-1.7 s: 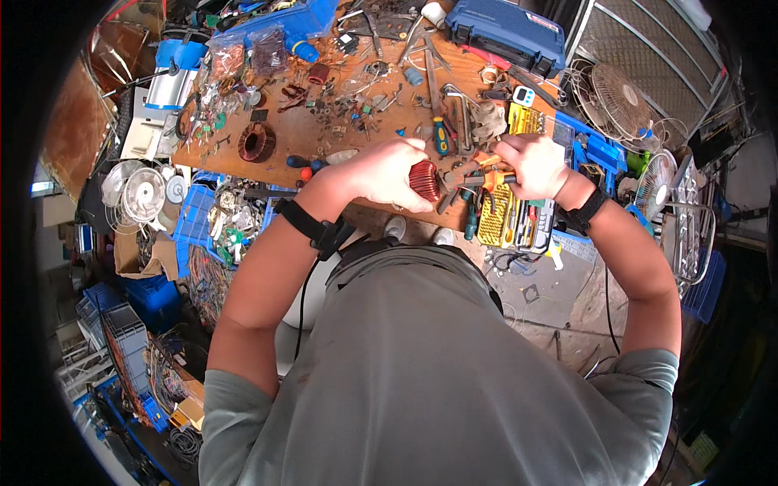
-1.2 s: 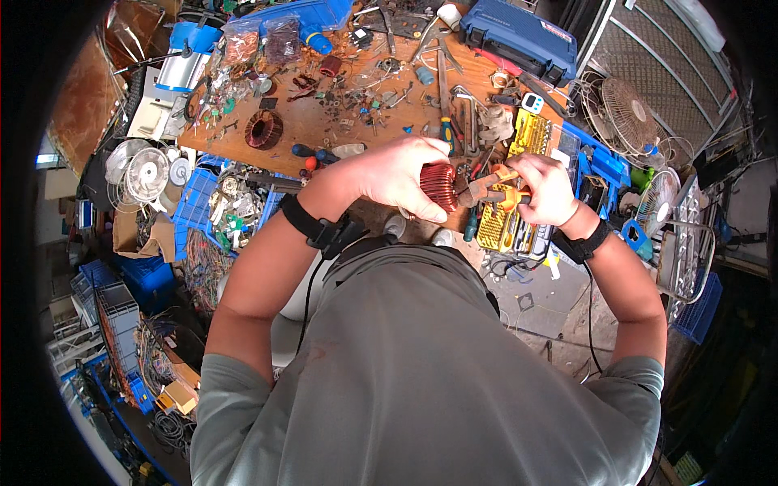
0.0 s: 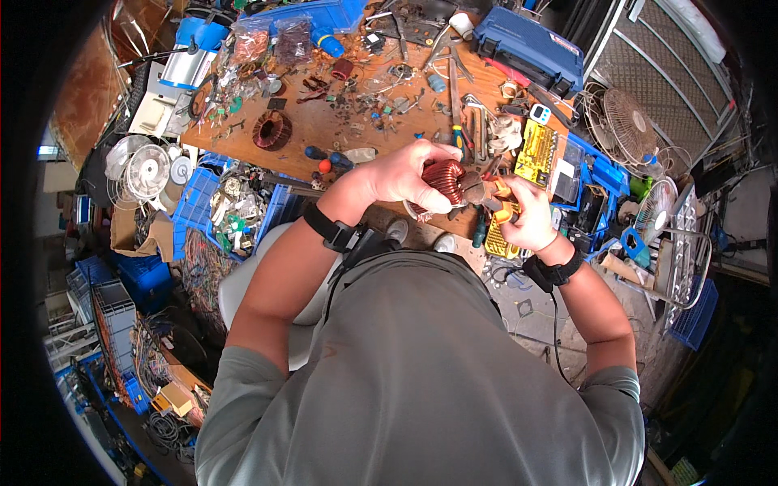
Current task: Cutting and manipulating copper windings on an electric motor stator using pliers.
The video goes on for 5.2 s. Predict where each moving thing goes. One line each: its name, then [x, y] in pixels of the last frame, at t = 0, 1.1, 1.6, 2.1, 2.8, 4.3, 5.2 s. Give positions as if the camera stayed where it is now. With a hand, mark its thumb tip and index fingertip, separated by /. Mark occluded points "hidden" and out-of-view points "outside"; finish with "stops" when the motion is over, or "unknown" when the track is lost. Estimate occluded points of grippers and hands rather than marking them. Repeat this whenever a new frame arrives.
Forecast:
copper-wound motor stator: [441, 183] [427, 174] [421, 157] [375, 147] [364, 178] [417, 185] [415, 171]
orange-handled pliers: [498, 199] [500, 187] [501, 156] [501, 187] [518, 212] stops
left hand: [439, 214]/[446, 189] [432, 202]/[432, 183] [424, 179]/[415, 147] [395, 156]/[378, 149] [379, 185]/[370, 181] [409, 157]/[425, 169] [430, 188]/[411, 166]
right hand: [506, 215]/[500, 181] [521, 202]/[519, 179] [517, 172]/[517, 159] [499, 210]/[516, 203] [471, 194]/[478, 191] [491, 234]/[502, 228] [470, 198]/[477, 203]

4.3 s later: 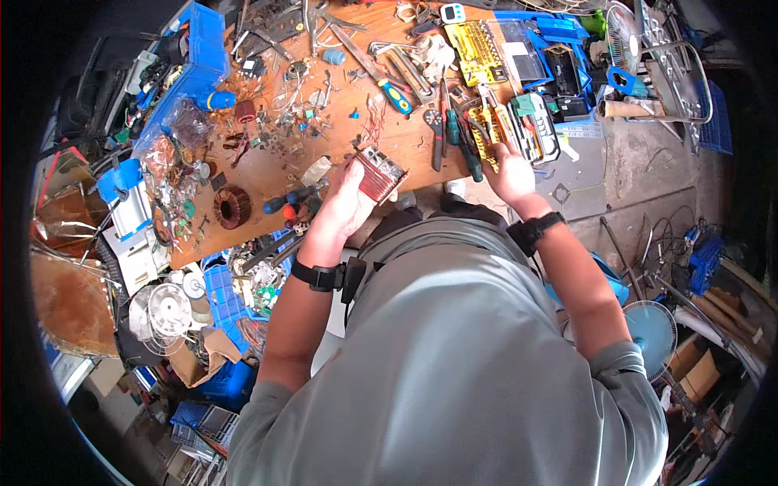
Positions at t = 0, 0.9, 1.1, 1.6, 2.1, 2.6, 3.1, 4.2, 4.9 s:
copper-wound motor stator: [378, 175] [370, 157] [390, 155] [400, 171] [401, 169] [404, 171] stops
green-handled screwdriver: [451, 119] [451, 118] [456, 138] [470, 203] [450, 203] [437, 189] [432, 184] [431, 189] [440, 194]
left hand: [350, 157]/[375, 154] [395, 163]/[363, 155] [411, 162]/[381, 150] [408, 186]/[395, 158] [408, 188]/[386, 158] [407, 190]/[389, 167] [410, 190]/[392, 164] stops
right hand: [485, 162]/[492, 149] [444, 137]/[453, 136] [452, 130]/[455, 128] [470, 217]/[472, 217] [449, 206]/[448, 213] [440, 192]/[443, 204] [435, 199]/[432, 203] [430, 197]/[431, 204] [439, 199]/[438, 209]

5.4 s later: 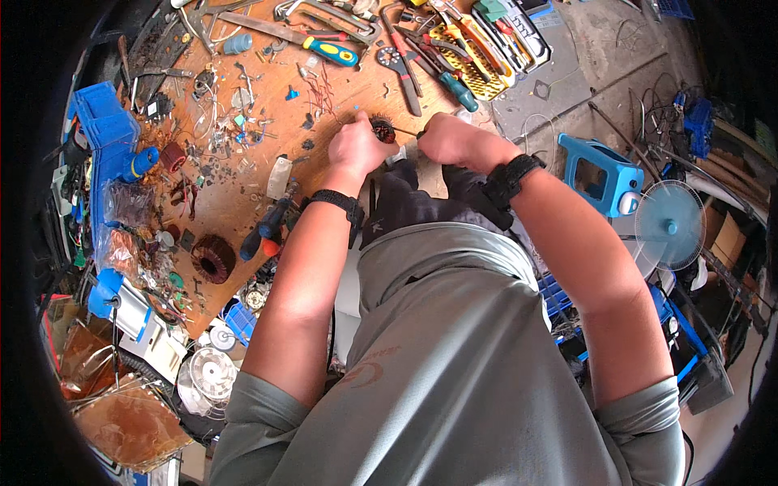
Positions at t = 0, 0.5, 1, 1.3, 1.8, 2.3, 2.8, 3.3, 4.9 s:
green-handled screwdriver: [422, 136] [405, 152] [406, 148] [410, 138] [408, 148] [419, 142] [400, 143] [402, 149] [421, 142]
right hand: [436, 151]/[432, 151] [400, 172]/[404, 171] [407, 171]/[409, 170] [412, 158]/[415, 156] [411, 168]/[421, 160] [422, 152]/[422, 157] [397, 171]/[400, 168] [401, 168]/[405, 165] [414, 160]/[424, 164]

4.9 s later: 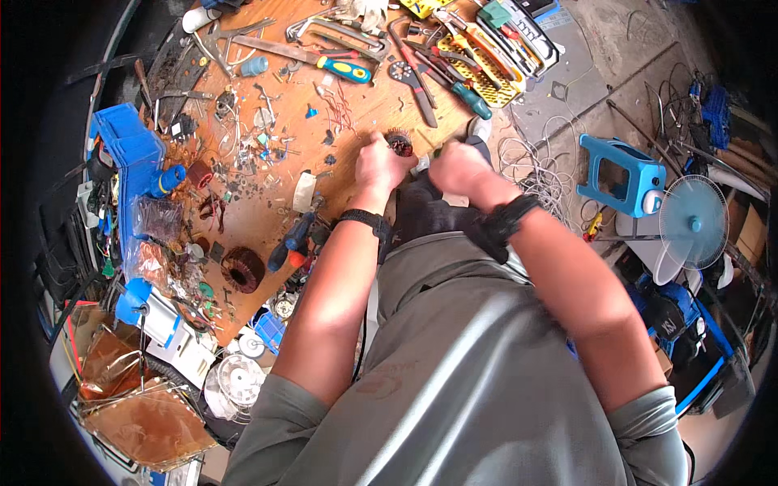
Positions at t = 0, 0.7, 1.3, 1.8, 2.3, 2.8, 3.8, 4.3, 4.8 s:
copper-wound motor stator: [399, 146] [401, 146] [401, 144] [399, 145] [398, 137] [428, 113] [399, 152] [414, 154] [413, 153]
orange-handled pliers: [477, 45] [477, 45] [477, 45] [477, 45] [477, 45] [473, 41] [478, 176] [473, 170] [460, 163]
green-handled screwdriver: [439, 153] [432, 147] [457, 141] [521, 103] [502, 45] [507, 47] [516, 50] stops
left hand: [416, 160]/[377, 143] [417, 160]/[381, 143] [414, 158]/[379, 140] [414, 159]/[379, 142] [410, 146]/[397, 135] [424, 104]/[433, 115] [401, 169]/[389, 141] [417, 168]/[399, 143] [402, 168]/[396, 144]
right hand: [432, 171]/[443, 175] [437, 170]/[438, 164] [462, 155]/[472, 154] [527, 119]/[526, 100] [505, 60]/[507, 37] [488, 81]/[492, 49] [499, 192]/[489, 164] [488, 186]/[484, 159] [477, 175]/[472, 150]

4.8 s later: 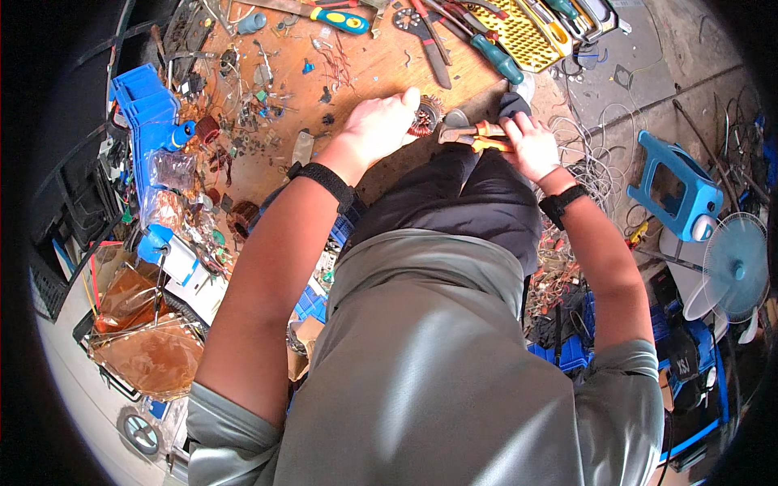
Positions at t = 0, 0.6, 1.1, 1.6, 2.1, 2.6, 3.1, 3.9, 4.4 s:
right hand: [506, 152]/[502, 122] [503, 155]/[504, 125] [502, 154]/[502, 128] [504, 156]/[506, 127] [499, 160]/[504, 135] [503, 157]/[507, 128] [501, 161]/[503, 132] stops

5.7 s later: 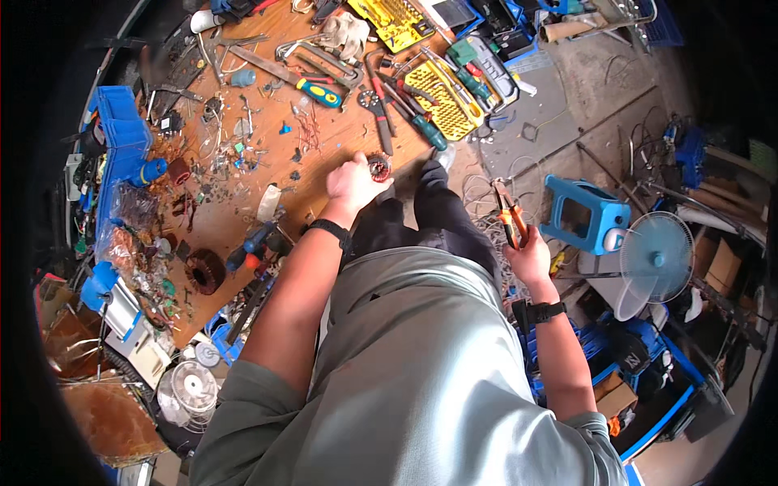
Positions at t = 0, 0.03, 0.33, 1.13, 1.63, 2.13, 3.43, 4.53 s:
copper-wound motor stator: [378, 168] [378, 168] [377, 171] [361, 174] [361, 172] [354, 178] [361, 173] [358, 169]
orange-handled pliers: [511, 216] [511, 214] [490, 153] [434, 82] [442, 85] stops
green-handled screwdriver: [467, 79] [467, 79] [467, 79] [467, 79] [467, 79] [477, 101] [419, 181] [405, 198]
left hand: [387, 183]/[360, 165] [388, 182]/[360, 166] [388, 183]/[361, 165] [369, 190]/[351, 151] [369, 190]/[345, 152] [366, 190]/[328, 162] [369, 190]/[344, 168] [369, 185]/[346, 168]
right hand: [506, 246]/[522, 236] [509, 243]/[525, 233] [497, 189]/[513, 163] [437, 117]/[451, 85] [472, 94]/[478, 78] [475, 115]/[487, 105] [421, 190]/[434, 190] [405, 207]/[417, 208]

